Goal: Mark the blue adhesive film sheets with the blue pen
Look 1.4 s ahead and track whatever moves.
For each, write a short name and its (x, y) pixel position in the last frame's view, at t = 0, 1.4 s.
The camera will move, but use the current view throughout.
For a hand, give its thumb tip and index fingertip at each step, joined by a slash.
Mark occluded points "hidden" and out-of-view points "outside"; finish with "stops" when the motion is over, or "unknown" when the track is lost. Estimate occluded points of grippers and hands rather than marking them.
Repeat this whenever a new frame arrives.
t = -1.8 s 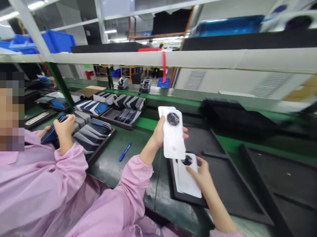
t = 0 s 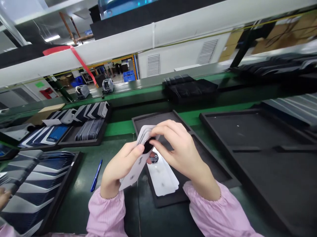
stack of white phone back covers: (139, 157) (127, 155)
left hand: (146, 142)/(155, 154) (106, 140)/(145, 141)
right hand: (154, 137)/(152, 138) (193, 126)/(215, 114)

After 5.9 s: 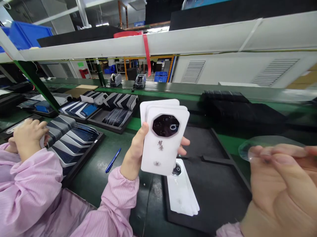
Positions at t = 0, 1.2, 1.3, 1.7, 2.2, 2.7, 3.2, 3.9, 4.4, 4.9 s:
stack of white phone back covers: (163, 137) (153, 127) (153, 126) (157, 131) (180, 175) (174, 171) (176, 173) stops
clear protective film: (265, 147) (255, 145) (255, 145) (255, 146) (253, 155) (250, 154) stops
left hand: (145, 122)/(179, 129) (137, 111)/(165, 117) (137, 111)/(165, 118) (140, 112)/(172, 120) (149, 140)/(205, 157) (146, 138)/(199, 153) (147, 141)/(204, 158) (149, 140)/(204, 157) (150, 141)/(205, 159) (150, 141)/(203, 157)
right hand: (258, 156)/(303, 153) (250, 152)/(291, 147) (250, 152)/(292, 147) (250, 153)/(293, 148) (256, 157)/(302, 158) (255, 156)/(300, 155) (254, 155)/(297, 154) (255, 155)/(297, 154) (255, 155)/(297, 155) (257, 156)/(301, 155)

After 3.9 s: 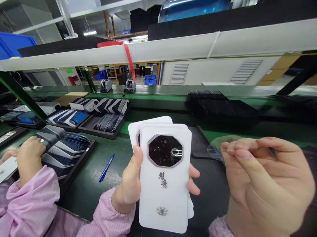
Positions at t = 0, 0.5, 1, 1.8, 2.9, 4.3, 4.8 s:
stack of white phone back covers: (163, 174) (164, 175) (164, 174) (169, 172) (175, 164) (161, 156) (175, 168)
left hand: (136, 144)/(186, 155) (137, 145)/(187, 156) (136, 145)/(185, 155) (145, 142)/(189, 152) (173, 138)/(194, 161) (159, 134)/(180, 155) (191, 165)/(186, 179)
right hand: (228, 148)/(259, 144) (229, 148)/(259, 144) (230, 149)/(262, 144) (237, 148)/(267, 145) (188, 149)/(204, 131) (186, 148)/(189, 137) (197, 156)/(199, 160)

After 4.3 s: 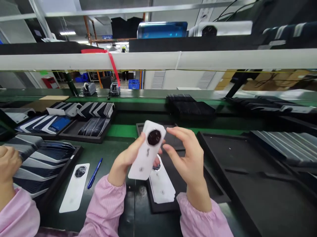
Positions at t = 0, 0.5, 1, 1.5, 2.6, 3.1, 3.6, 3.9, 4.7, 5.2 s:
stack of white phone back covers: (147, 151) (159, 159) (160, 155) (162, 152) (165, 162) (167, 165) (150, 150) (148, 150) (147, 152) (145, 151)
clear protective film: hidden hidden hidden hidden hidden hidden (183, 146) (210, 126) stops
left hand: (144, 132)/(162, 148) (169, 153)/(168, 167) (168, 151)/(168, 167) (166, 152)/(167, 167) (169, 152)/(173, 172) (173, 154)/(180, 173) (137, 130)/(167, 133) (133, 129)/(164, 130) (131, 131)/(164, 133) (130, 129)/(161, 131)
right hand: (166, 141)/(167, 132) (174, 147)/(176, 149) (174, 146)/(176, 148) (173, 151)/(171, 148) (182, 146)/(182, 148) (185, 148)/(187, 153) (197, 145)/(205, 155) (205, 135)/(226, 130) (204, 137)/(227, 131) (203, 135)/(227, 130)

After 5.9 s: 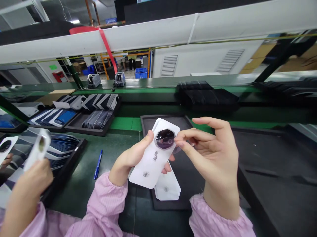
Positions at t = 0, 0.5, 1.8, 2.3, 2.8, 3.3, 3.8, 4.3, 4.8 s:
stack of white phone back covers: (156, 154) (157, 156) (161, 150) (163, 145) (169, 163) (167, 163) (166, 161) (167, 162) (167, 165)
left hand: (150, 130)/(173, 156) (153, 133)/(178, 155) (167, 155)/(166, 153) (159, 159)/(162, 159) (180, 165)/(181, 158) (181, 167)/(185, 156) (179, 167)/(184, 155) (180, 169)/(185, 156) (180, 172)/(186, 159)
right hand: (177, 139)/(194, 125) (171, 133)/(210, 118) (170, 135)/(165, 130) (174, 140)/(173, 143) unknown

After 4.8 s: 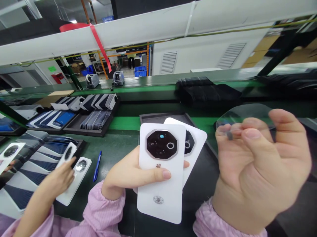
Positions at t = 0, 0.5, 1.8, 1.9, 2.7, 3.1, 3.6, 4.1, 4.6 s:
stack of white phone back covers: (163, 169) (162, 164) (183, 148) (183, 151) (159, 166) (159, 164) (168, 160) (174, 170) (154, 157)
pile of white phone back covers: (167, 186) (167, 186) (167, 186) (167, 186) (167, 186) (160, 182) (170, 174) (177, 188) (154, 161)
clear protective film: (244, 117) (208, 146) hidden hidden hidden hidden hidden hidden hidden
left hand: (177, 176)/(184, 161) (175, 171)/(180, 160) (185, 158)/(180, 143) (189, 162)/(184, 153) (150, 155)/(145, 145) (149, 154)/(144, 143) (187, 176)/(168, 137) (188, 173)/(179, 141) (164, 140)/(156, 125)
right hand: (232, 133)/(271, 115) (215, 130)/(256, 106) (169, 152)/(190, 141) (170, 155)/(182, 145) (156, 164)/(163, 159) (153, 158)/(159, 157) (161, 157)/(162, 149) unknown

